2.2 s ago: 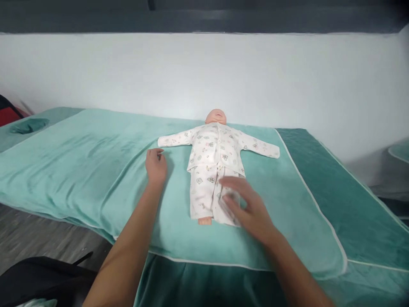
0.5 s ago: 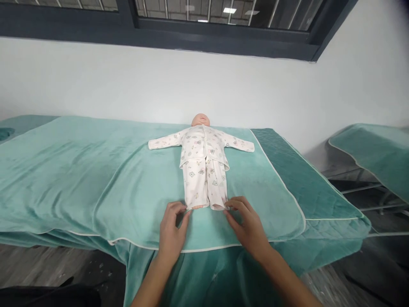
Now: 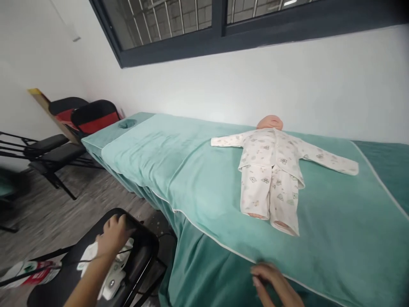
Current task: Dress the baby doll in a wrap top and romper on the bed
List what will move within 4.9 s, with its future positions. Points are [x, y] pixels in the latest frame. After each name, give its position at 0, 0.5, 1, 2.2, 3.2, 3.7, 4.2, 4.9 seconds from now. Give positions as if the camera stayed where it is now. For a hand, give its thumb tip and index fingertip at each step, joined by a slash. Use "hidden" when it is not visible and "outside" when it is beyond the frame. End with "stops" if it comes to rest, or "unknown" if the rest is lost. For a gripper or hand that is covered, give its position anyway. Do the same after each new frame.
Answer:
white romper with teal print: [96, 256] [115, 241] [241, 192] [397, 212] stops
left hand: [133, 227]/[128, 217] [107, 236]/[110, 226] [237, 186]/[222, 175] unknown

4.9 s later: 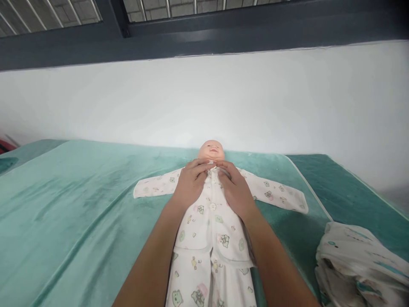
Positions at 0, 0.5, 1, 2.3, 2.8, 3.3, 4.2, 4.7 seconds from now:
left hand: [204, 171]/[219, 167] [206, 172]/[222, 172] [204, 170]/[215, 169] [210, 183]/[220, 181] [209, 183]/[219, 179] [209, 183]/[219, 180] [209, 183]/[221, 180] [215, 190]/[217, 192]
right hand: [221, 172]/[214, 164] [221, 173]/[215, 165] [223, 172]/[220, 166] [227, 191]/[216, 188] [225, 191]/[215, 184] [223, 190]/[217, 182] [228, 190]/[218, 186] [233, 186]/[226, 197]

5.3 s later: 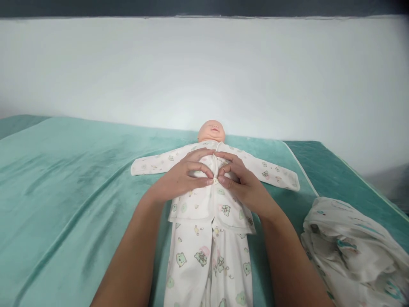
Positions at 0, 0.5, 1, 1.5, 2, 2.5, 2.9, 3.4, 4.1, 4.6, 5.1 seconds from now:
white printed baby top: [212, 189] [213, 189] [213, 190] [212, 193] [210, 192] [212, 190] [211, 190] [207, 194] [208, 198] [209, 201] [178, 181]
left hand: [216, 182]/[216, 184] [219, 180]/[219, 183] [216, 187]/[220, 177] [221, 183]/[219, 182] [223, 177]/[222, 182] [219, 173]/[218, 179] [220, 173]/[219, 178] [222, 170]/[222, 161] [208, 165]/[206, 171] [214, 166]/[211, 166] [172, 152]/[169, 154]
right hand: [218, 177]/[219, 182] [220, 178]/[221, 180] [218, 180]/[221, 181] [218, 181]/[218, 168] [220, 174]/[225, 178] [222, 178]/[223, 180] [221, 175]/[222, 175] [250, 163]/[253, 160] [236, 162]/[236, 165] [236, 165]/[230, 157] [233, 162]/[231, 157]

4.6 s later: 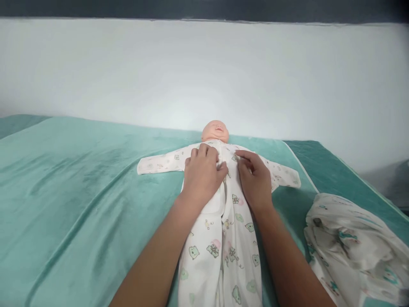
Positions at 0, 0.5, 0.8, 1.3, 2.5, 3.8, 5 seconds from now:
baby doll: [220, 191] [220, 191] [220, 191] [220, 191] [215, 182] [222, 185] [222, 172]
white printed baby top: [215, 198] [184, 178] [174, 176] [179, 196] [176, 191] [180, 186] [260, 192]
left hand: [220, 164]/[217, 163] [179, 150]/[176, 153] [154, 156]/[155, 149] [190, 153]/[195, 148] [173, 160]/[178, 157] [170, 164]/[169, 154] [255, 164]/[254, 162]
right hand: [241, 163]/[235, 155] [239, 159]/[236, 155] [243, 160]/[242, 155] [237, 150]/[235, 147] [180, 165]/[179, 157] [188, 157]/[186, 153] [263, 159]/[255, 149]

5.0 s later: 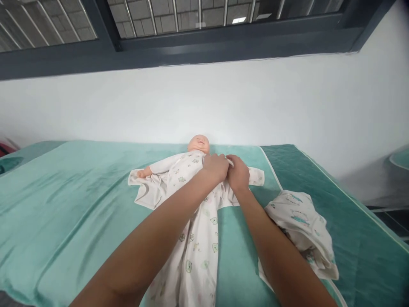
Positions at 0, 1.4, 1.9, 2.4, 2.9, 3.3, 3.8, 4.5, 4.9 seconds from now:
baby doll: [192, 177] [176, 173] [181, 175] [184, 179] stops
white printed baby top: [225, 193] [221, 186] [223, 186] [209, 217] stops
white printed baby pants: [192, 243] [192, 243] [192, 243] [192, 243] [175, 228] [175, 230] [178, 237] [180, 250] [180, 250]
left hand: [222, 169]/[224, 167] [206, 160]/[213, 159] [220, 170]/[222, 162] [169, 163]/[174, 160] [176, 167]/[173, 163] [178, 167]/[173, 167] [171, 170]/[170, 170] [158, 210]/[155, 220] [166, 222]/[160, 209]
right hand: [230, 164]/[225, 157] [240, 167]/[239, 161] [246, 165]/[247, 158] [216, 169]/[215, 164] [183, 158]/[188, 158] [179, 161]/[187, 171] [201, 174]/[215, 188] [195, 197]/[204, 186] [195, 197]/[202, 189]

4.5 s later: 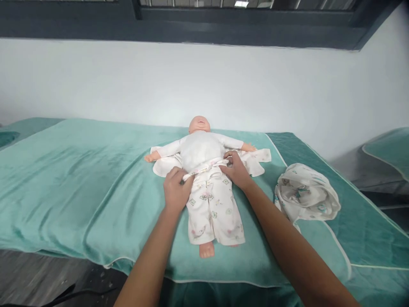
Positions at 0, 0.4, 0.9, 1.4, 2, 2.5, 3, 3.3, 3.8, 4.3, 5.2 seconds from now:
white printed baby pants: [212, 205] [212, 203] [210, 205] [209, 205] [215, 208] [214, 212] [216, 212] [219, 210] [208, 191] [208, 209] hidden
left hand: [191, 174]/[189, 182] [199, 183]/[191, 174] [195, 179]/[190, 178] [192, 174]/[187, 178] [207, 200]/[196, 196] [201, 198]/[195, 195] [207, 223]/[199, 217] [227, 239]/[206, 208] [212, 212]/[193, 185] [199, 224]/[189, 204] unknown
right hand: [219, 167]/[225, 159] [220, 166]/[224, 160] [220, 167]/[228, 170] [219, 178]/[223, 177] [223, 174]/[224, 174] [229, 200]/[240, 208] [229, 195]/[230, 199] [230, 193]/[230, 197] [213, 204]/[220, 183] [220, 220]/[224, 205] unknown

